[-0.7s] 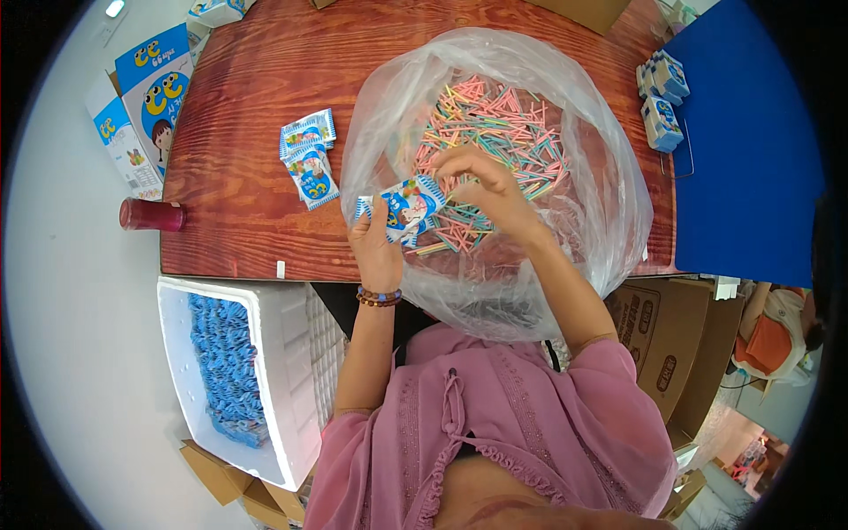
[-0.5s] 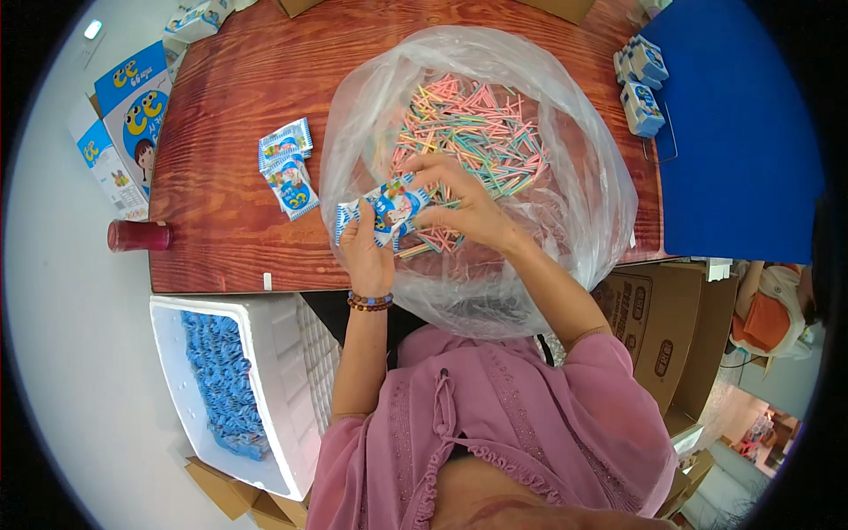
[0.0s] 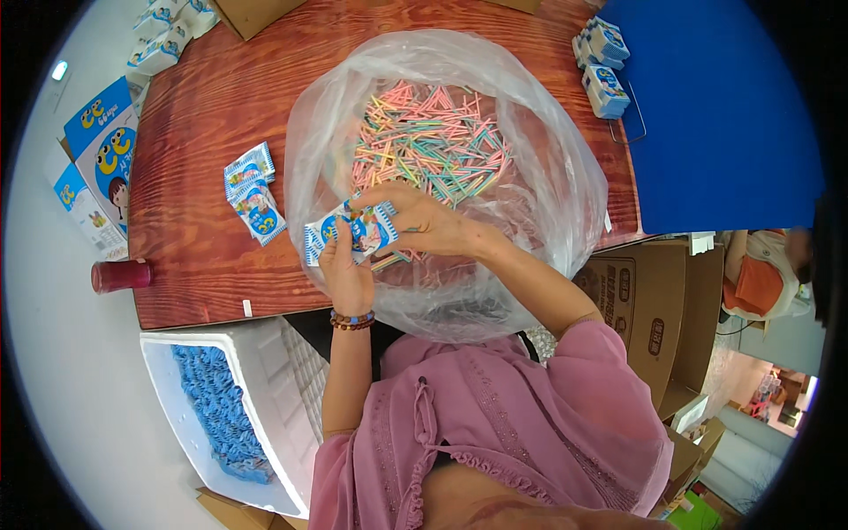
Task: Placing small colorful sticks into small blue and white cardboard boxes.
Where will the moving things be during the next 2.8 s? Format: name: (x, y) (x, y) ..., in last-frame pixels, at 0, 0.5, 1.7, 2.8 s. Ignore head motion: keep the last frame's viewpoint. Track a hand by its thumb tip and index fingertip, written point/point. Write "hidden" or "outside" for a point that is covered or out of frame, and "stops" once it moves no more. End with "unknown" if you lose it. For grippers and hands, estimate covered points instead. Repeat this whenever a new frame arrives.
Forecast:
right hand: (385, 253)/(379, 244) (459, 129)/(450, 118) (460, 139)/(456, 135) (435, 148)/(436, 143)

